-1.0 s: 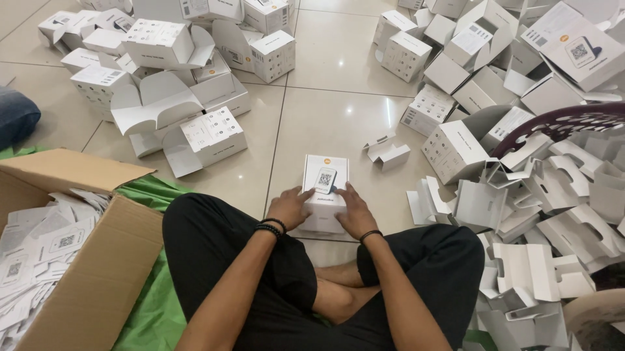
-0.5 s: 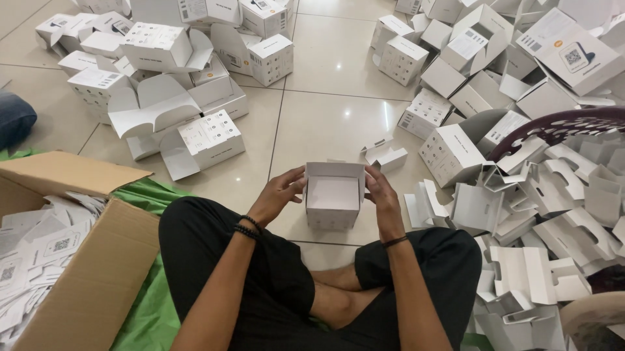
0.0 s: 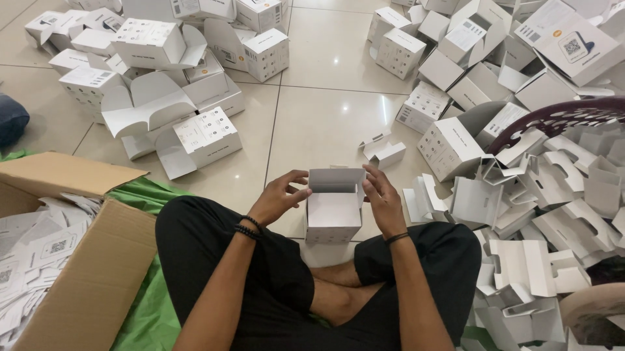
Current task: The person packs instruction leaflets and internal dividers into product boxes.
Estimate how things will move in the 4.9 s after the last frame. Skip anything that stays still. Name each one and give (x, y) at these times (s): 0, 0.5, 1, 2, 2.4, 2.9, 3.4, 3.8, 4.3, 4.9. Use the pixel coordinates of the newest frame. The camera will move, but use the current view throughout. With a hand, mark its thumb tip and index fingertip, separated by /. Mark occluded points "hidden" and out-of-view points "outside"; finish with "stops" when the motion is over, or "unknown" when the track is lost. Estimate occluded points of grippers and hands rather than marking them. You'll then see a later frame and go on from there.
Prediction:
white printed product box: (334, 210) (335, 212) (334, 214) (351, 64) hidden hidden hidden hidden hidden hidden
white product box with open lid: (450, 148) (450, 148) (450, 148) (450, 148) (450, 148) (450, 148) (450, 148) (444, 128) (451, 143) (455, 92)
left hand: (310, 190)/(307, 175) (310, 197)/(307, 179) (321, 209)/(307, 195) (297, 186)/(293, 170) (306, 188)/(304, 174) (348, 202)/(347, 190) (443, 149)/(447, 136) (447, 155)/(487, 133) (437, 135)/(490, 118) (453, 78)/(446, 64)
right hand: (366, 180)/(366, 166) (368, 187)/(365, 176) (346, 205)/(357, 185) (314, 178)/(311, 166) (298, 214)/(292, 198) (384, 222)/(377, 205) (441, 179)/(454, 167) (418, 193)/(426, 179) (427, 203)/(429, 188) (419, 191)/(433, 173)

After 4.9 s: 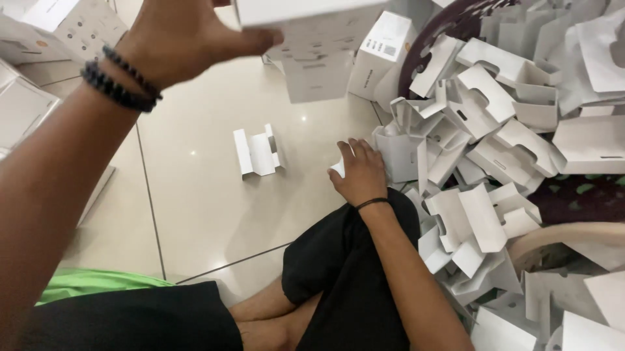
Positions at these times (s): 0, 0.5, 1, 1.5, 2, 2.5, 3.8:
white product box with open lid: (314, 39) (161, 126) (221, 185) (231, 223) (225, 218) stops
small folded white cardboard divider: (257, 152) (238, 152) (337, 145) (334, 145) (320, 133) (307, 185) (307, 185)
left hand: (275, 38)/(262, 9) (159, 180)/(122, 152) (223, 244)/(217, 227) (246, 279)/(241, 265) (256, 258)/(258, 251) (335, 261)/(339, 240) (506, 336)/(520, 315)
right hand: (330, 173)/(341, 144) (243, 185)/(229, 169) (329, 177)/(324, 160) (289, 182)/(290, 163) (308, 167)/(313, 145) (373, 245)/(375, 220) outside

